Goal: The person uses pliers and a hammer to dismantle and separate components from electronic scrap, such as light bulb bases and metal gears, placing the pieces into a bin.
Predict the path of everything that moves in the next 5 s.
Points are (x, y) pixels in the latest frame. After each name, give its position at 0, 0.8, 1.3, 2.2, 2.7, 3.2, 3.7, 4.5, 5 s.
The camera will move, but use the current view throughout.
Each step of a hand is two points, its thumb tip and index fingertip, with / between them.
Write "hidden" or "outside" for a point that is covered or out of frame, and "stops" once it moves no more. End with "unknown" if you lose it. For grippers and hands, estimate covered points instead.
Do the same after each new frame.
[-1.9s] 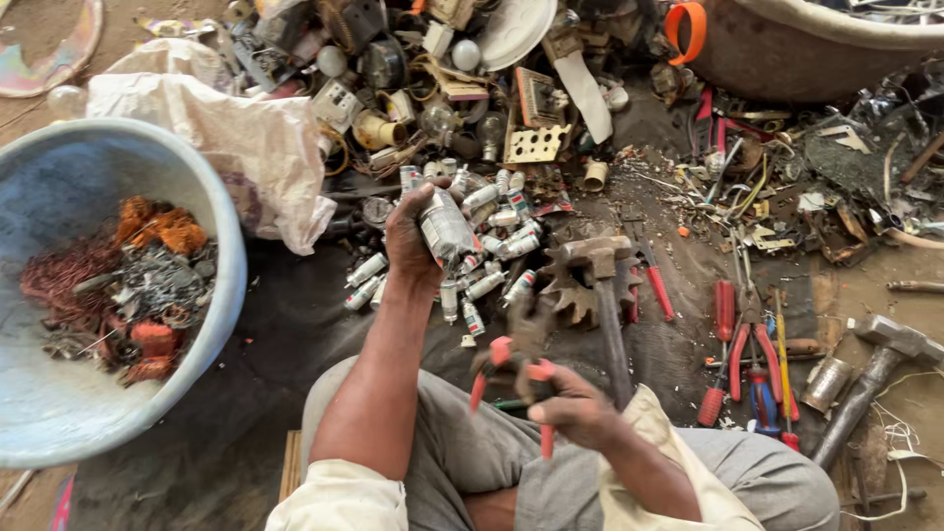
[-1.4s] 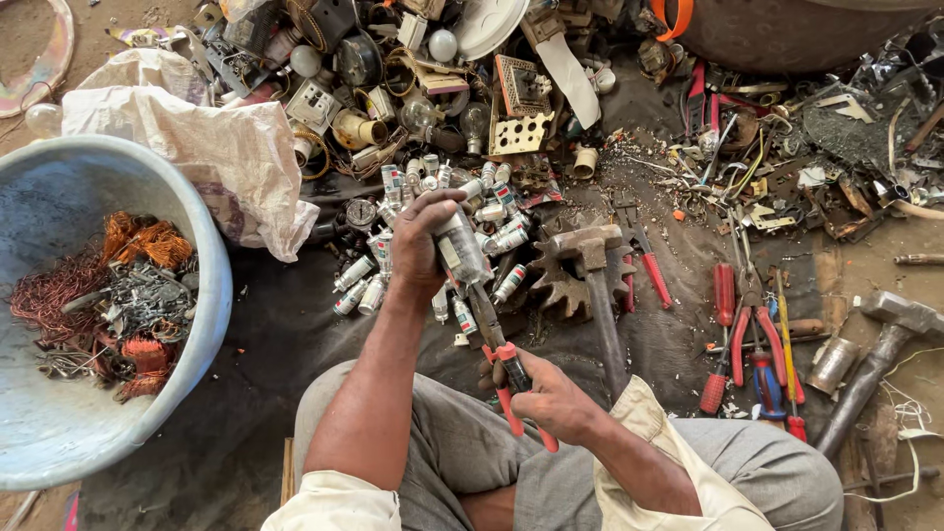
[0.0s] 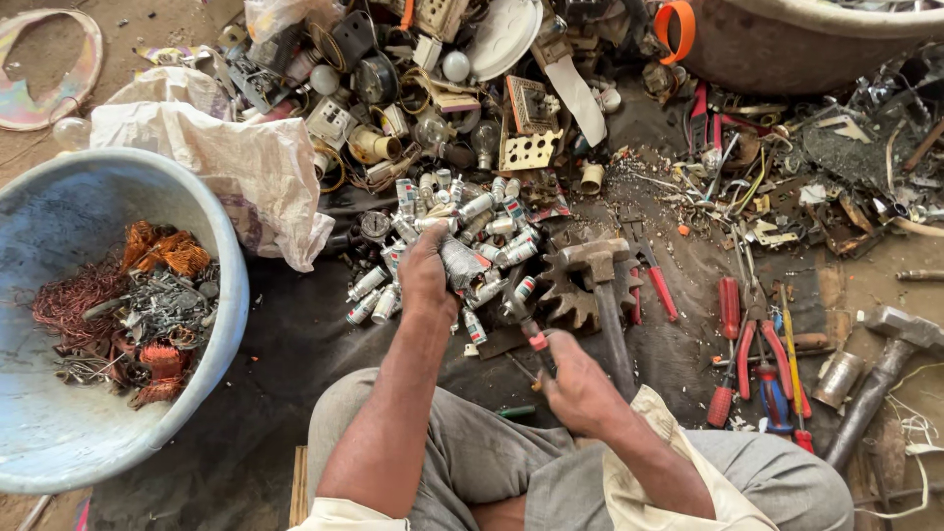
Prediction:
red and black handled pliers: (531, 330) (535, 328) (533, 339) (525, 350) (536, 338) (543, 335) (537, 346) (541, 337) (542, 350)
large grey capacitor can: (459, 261) (487, 265) (491, 273) (473, 263) (492, 268) (492, 268) (478, 261) (479, 268) (492, 280)
left hand: (442, 221)/(444, 225) (468, 228)/(447, 233) (503, 242)/(460, 241) (458, 226)/(471, 236) (485, 237)/(466, 238) (468, 233)/(476, 243) (456, 226)/(476, 234) (467, 235)/(480, 254) (480, 234)/(504, 263)
right hand: (540, 375)/(536, 344) (547, 364)/(546, 328) (541, 377)/(548, 336) (514, 377)/(509, 356) (536, 365)/(548, 315) (530, 355)/(545, 322) (526, 375)/(524, 345) (525, 361)/(529, 335) (527, 373)/(523, 351)

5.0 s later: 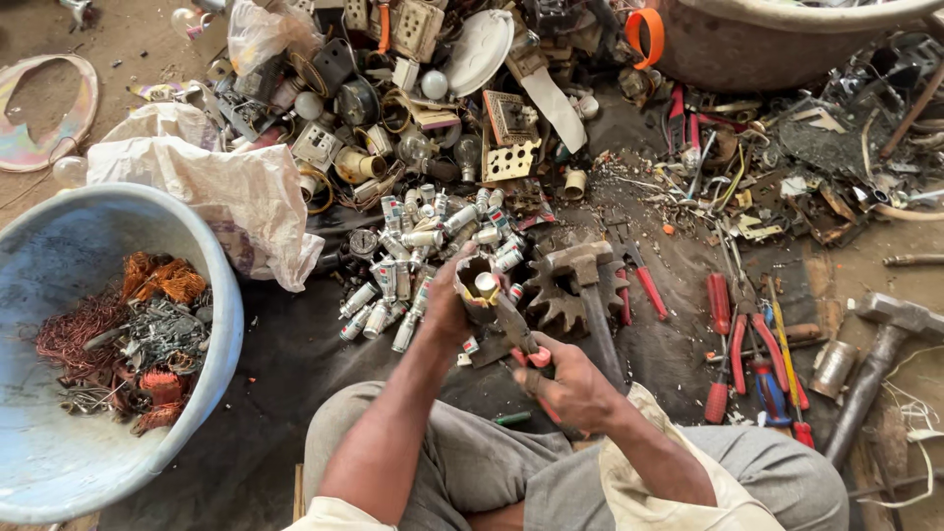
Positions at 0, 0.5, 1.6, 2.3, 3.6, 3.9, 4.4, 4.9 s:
red and black handled pliers: (529, 351) (524, 367) (520, 352) (519, 362) (528, 376) stops
large grey capacitor can: (478, 285) (478, 278) (427, 248) (409, 258) (517, 311) (555, 305) (687, 221) hidden
left hand: (464, 241)/(490, 268) (454, 237)/(496, 269) (454, 243)/(432, 232) (378, 226)/(363, 213) (503, 269)/(513, 272) (473, 253)/(476, 260) (448, 243)/(450, 246) (426, 256)/(422, 248)
right hand: (516, 375)/(512, 353) (526, 394)/(494, 369) (519, 392)/(514, 375) (513, 391)/(510, 372) (507, 355)/(537, 286) (563, 321)/(570, 295) (688, 208)/(681, 205) (595, 343)/(627, 301)

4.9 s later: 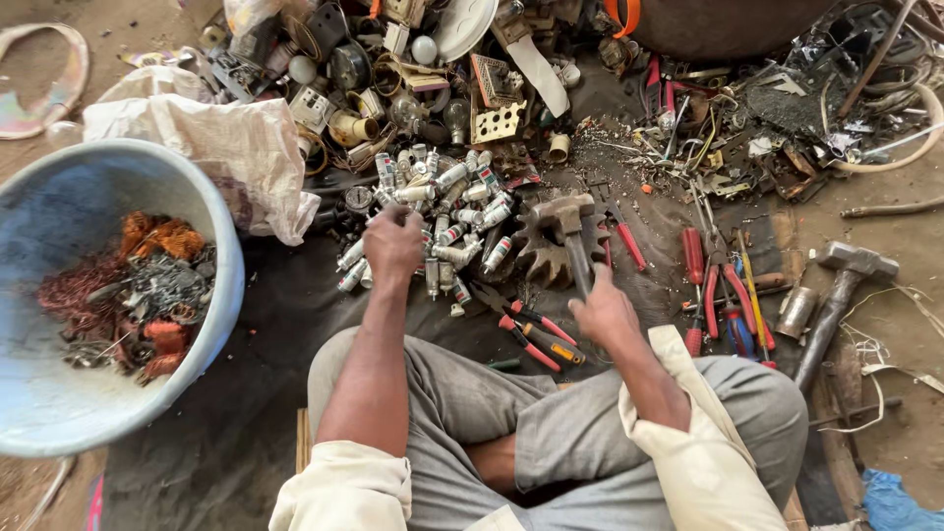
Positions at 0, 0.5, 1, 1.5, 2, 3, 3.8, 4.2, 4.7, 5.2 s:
hammer with rusty brown head: (575, 243) (582, 249) (641, 240) (576, 269) (538, 247) (536, 235) (555, 215) (534, 235) (535, 233) (552, 220)
small white cylindrical capacitor: hidden hidden (500, 223) (498, 263) (513, 248) stops
left hand: (415, 220)/(410, 214) (446, 231)/(430, 235) (488, 208)/(483, 198) (498, 264)/(489, 250) (501, 262)/(497, 264) (505, 258)/(499, 252) (496, 259)/(500, 250) (495, 255)/(499, 244) (498, 260)/(501, 250) (500, 251)/(501, 245)
right hand: (573, 301)/(602, 263) (560, 290)/(579, 278) (598, 272)/(590, 272) (563, 308)/(569, 321) (553, 294)/(567, 298) (564, 279)/(578, 284) (579, 268)/(580, 291) (558, 284)/(577, 288) (569, 270)/(594, 278) (573, 271)/(585, 283)

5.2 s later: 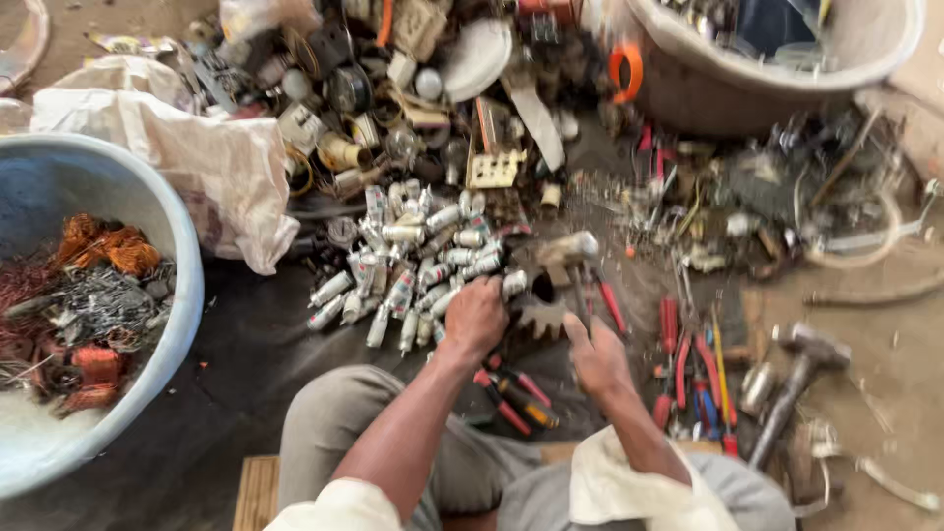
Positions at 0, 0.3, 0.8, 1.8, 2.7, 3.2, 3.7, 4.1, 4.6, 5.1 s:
hammer with rusty brown head: (572, 274) (662, 290) (640, 304) (564, 297) (565, 294) (585, 284) (596, 305) (606, 303) stops
small white cylindrical capacitor: (513, 283) (511, 287) (514, 284) (517, 286) (511, 285) (513, 285) (521, 293) (534, 308) (512, 283) (506, 284)
small white capacitor end cap: hidden hidden hidden hidden hidden hidden hidden (553, 317) (577, 321) (560, 319)
left hand: (501, 292)/(502, 284) (507, 289)/(502, 291) (505, 289)/(502, 297) (499, 303)/(499, 294) (500, 291)/(495, 297) (495, 298)/(498, 286) (502, 298)/(505, 283) (529, 312)/(539, 303) (521, 290)/(514, 269) (498, 283)/(499, 262)
right hand: (573, 319)/(582, 331) (619, 343)/(607, 343) (591, 343)/(585, 343) (566, 319)/(573, 331) (562, 326)/(572, 334) (584, 327)/(572, 343) (575, 331)/(609, 300) (563, 318)/(550, 304) (575, 321)/(576, 305) (567, 322)/(563, 308)

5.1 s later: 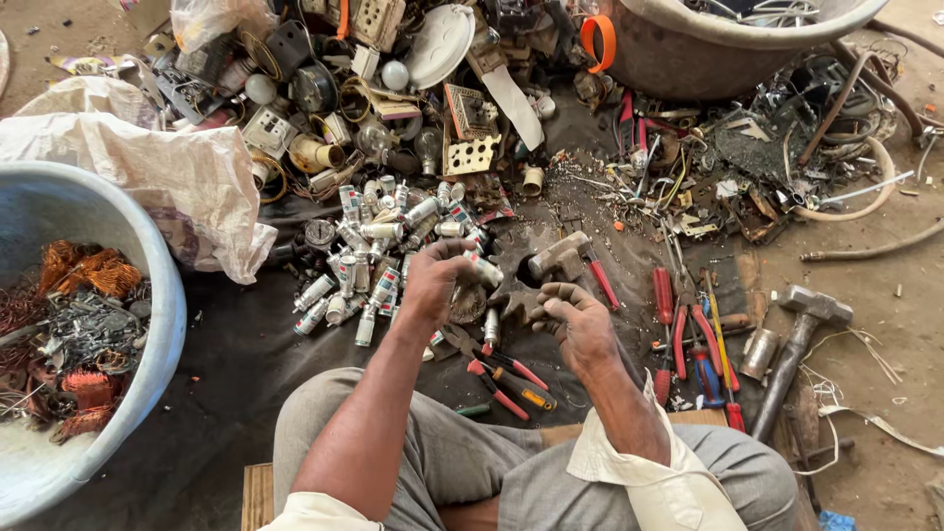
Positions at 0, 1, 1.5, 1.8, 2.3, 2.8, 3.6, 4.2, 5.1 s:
red and black handled pliers: (485, 363) (485, 363) (485, 363) (485, 363) (485, 363) (485, 363) (485, 363) (482, 360) (505, 328)
small white cylindrical capacitor: (484, 268) (508, 301) (746, 65) hidden hidden hidden hidden hidden hidden
small white capacitor end cap: (543, 299) (533, 314) hidden hidden hidden (497, 274) (525, 291) (467, 240) (477, 252)
left hand: (474, 268)/(475, 246) (507, 277)/(508, 278) (490, 264)/(490, 267) (515, 276)/(521, 281) (496, 276)/(490, 266) (484, 264)/(504, 272) (517, 294)/(523, 295) (454, 236)/(465, 226) (469, 251)/(482, 239)
right hand: (550, 302)/(545, 288) (513, 314)/(524, 289) (661, 172)/(663, 166) (551, 284)/(550, 242) (542, 334)/(561, 281) (560, 313)/(586, 280) (529, 297)/(531, 296) (489, 385)/(504, 374) (525, 391)/(503, 365)

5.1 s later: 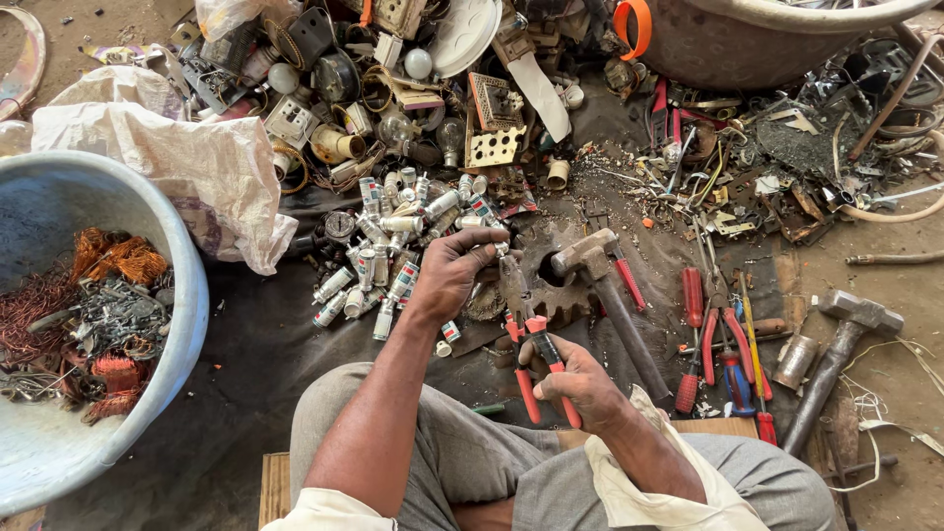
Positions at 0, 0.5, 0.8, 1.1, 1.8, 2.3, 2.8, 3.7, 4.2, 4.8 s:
red and black handled pliers: (527, 327) (530, 333) (540, 321) (530, 330) (524, 333) (533, 333) (525, 333) (525, 335) (544, 329) (548, 328)
small white capacitor end cap: (501, 248) (501, 259) (476, 249) (469, 250) (498, 263) (509, 262) (500, 258) (490, 258) (520, 259) (485, 257)
left hand: (494, 247)/(508, 235) (494, 249)/(511, 246) (458, 231)/(469, 234) (462, 236)/(477, 228) (491, 255)/(507, 240) (497, 259)/(511, 247) (493, 250)/(500, 237) (477, 230)/(485, 227) (514, 258)/(524, 252) (476, 232)/(494, 220)
right hand: (546, 392)/(524, 364) (531, 379)/(531, 368) (541, 361)/(537, 335) (536, 377)/(526, 347) (539, 384)/(520, 360) (551, 391)/(543, 370) (535, 382)/(520, 358) (531, 378)/(528, 373) (548, 374)/(542, 366) (565, 380)/(548, 360)

